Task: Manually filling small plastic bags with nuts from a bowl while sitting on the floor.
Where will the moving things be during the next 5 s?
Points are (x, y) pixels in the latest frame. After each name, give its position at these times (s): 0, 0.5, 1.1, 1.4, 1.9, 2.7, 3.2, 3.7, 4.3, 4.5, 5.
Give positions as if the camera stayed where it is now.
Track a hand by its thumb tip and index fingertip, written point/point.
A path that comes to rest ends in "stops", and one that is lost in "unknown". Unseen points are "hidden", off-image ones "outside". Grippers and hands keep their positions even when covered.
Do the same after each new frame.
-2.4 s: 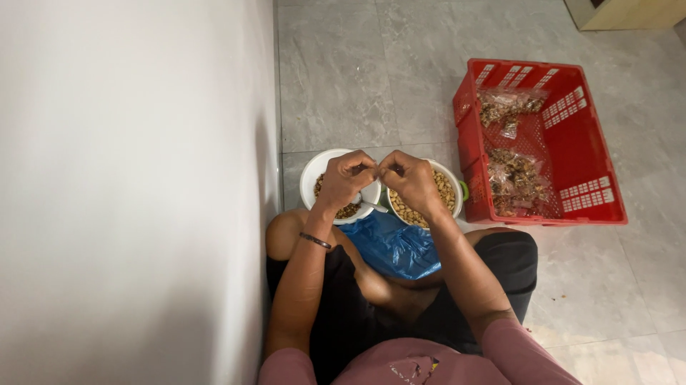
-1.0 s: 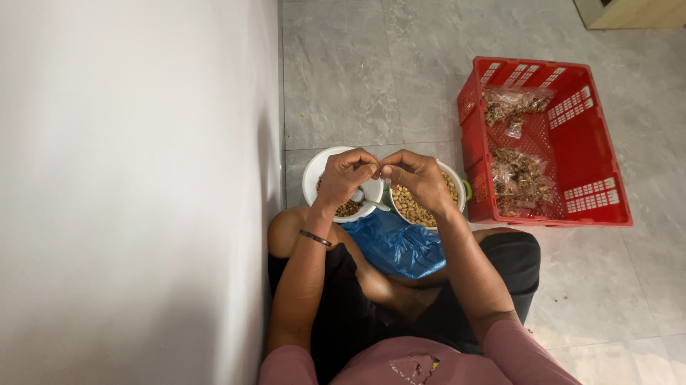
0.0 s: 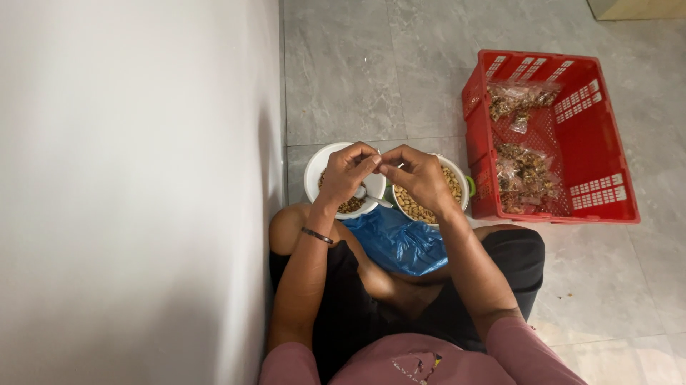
right hand: (383, 172)/(382, 158) (387, 165)/(384, 158) (388, 164)/(385, 159) (389, 163)/(385, 158) (387, 167)/(383, 159) (387, 166)/(384, 160) (386, 168)/(383, 159) (385, 168)/(383, 160) (386, 165)/(384, 162) (389, 159)/(388, 158) (391, 158)/(388, 160)

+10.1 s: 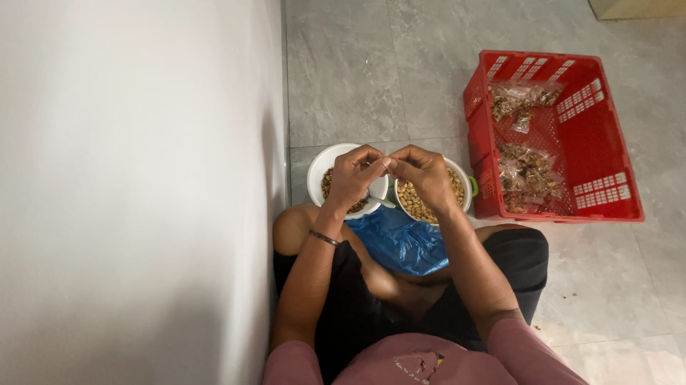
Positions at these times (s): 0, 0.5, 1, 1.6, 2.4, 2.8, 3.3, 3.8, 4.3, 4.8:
left hand: (387, 161)/(388, 164) (386, 159)/(387, 164) (387, 159)/(389, 164) (391, 164)/(387, 161) (383, 163)/(381, 164) (398, 170)/(393, 136) (398, 168)/(393, 145) (402, 181)/(394, 146) (402, 173)/(395, 150) (399, 177)/(400, 147)
right hand: (389, 164)/(389, 162) (389, 164)/(390, 161) (392, 164)/(392, 161) (389, 164)/(388, 158) (393, 159)/(385, 154) (397, 163)/(386, 157) (396, 169)/(389, 159) (400, 169)/(392, 166) (387, 173)/(388, 171) (385, 171)/(392, 178)

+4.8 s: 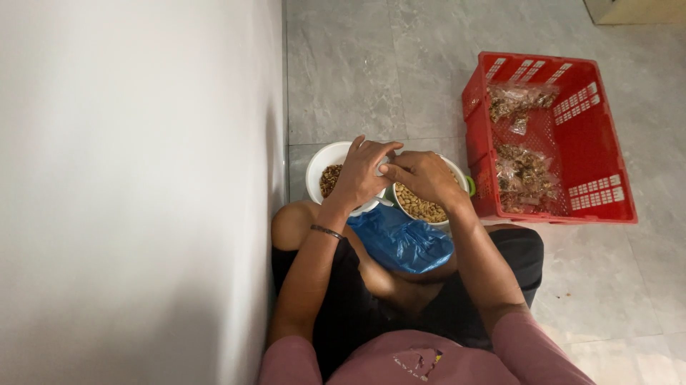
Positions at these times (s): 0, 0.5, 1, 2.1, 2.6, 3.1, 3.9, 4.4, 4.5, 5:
small clear plastic bag: (384, 164) (385, 164) (385, 161) (332, 130) (337, 127) (340, 124) stops
metal spoon: (378, 199) (378, 199) (378, 199) (378, 199) (364, 171) (364, 154) (356, 169) (360, 173) stops
left hand: (400, 176)/(402, 146) (406, 179)/(398, 145) (404, 171)/(392, 145) (350, 137)/(332, 115) (354, 142)/(339, 117) (357, 140)/(341, 114) stops
right hand: (386, 170)/(393, 177) (389, 163)/(393, 172) (393, 157)/(391, 166) (383, 193)/(391, 182) (376, 166)/(377, 174) (377, 172)/(374, 165) (377, 177)/(374, 175) (390, 178)/(382, 177) stops

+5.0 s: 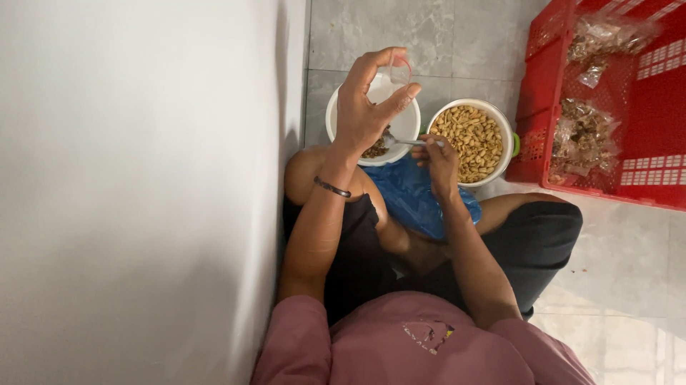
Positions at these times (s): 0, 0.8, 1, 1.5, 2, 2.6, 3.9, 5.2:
small clear plastic bag: (399, 71) (399, 65) (397, 68) (407, 80) (416, 93) (414, 94) (398, 75) (398, 74)
metal spoon: (408, 142) (412, 141) (423, 137) (529, 95) (520, 89) (502, 82) (398, 138) (432, 135)
left hand: (417, 92)/(404, 56) (415, 90)/(401, 51) (417, 87)/(400, 47) (421, 100)/(405, 58) (432, 115)/(420, 79) (429, 105)/(416, 71) (418, 89)/(399, 52) (416, 88)/(398, 52)
right hand: (431, 141)/(422, 137) (437, 138)/(427, 136) (457, 131)/(445, 129) (603, 87)/(578, 80) (572, 54)/(548, 58) (509, 29)/(492, 46) (413, 136)/(404, 131) (473, 125)/(457, 123)

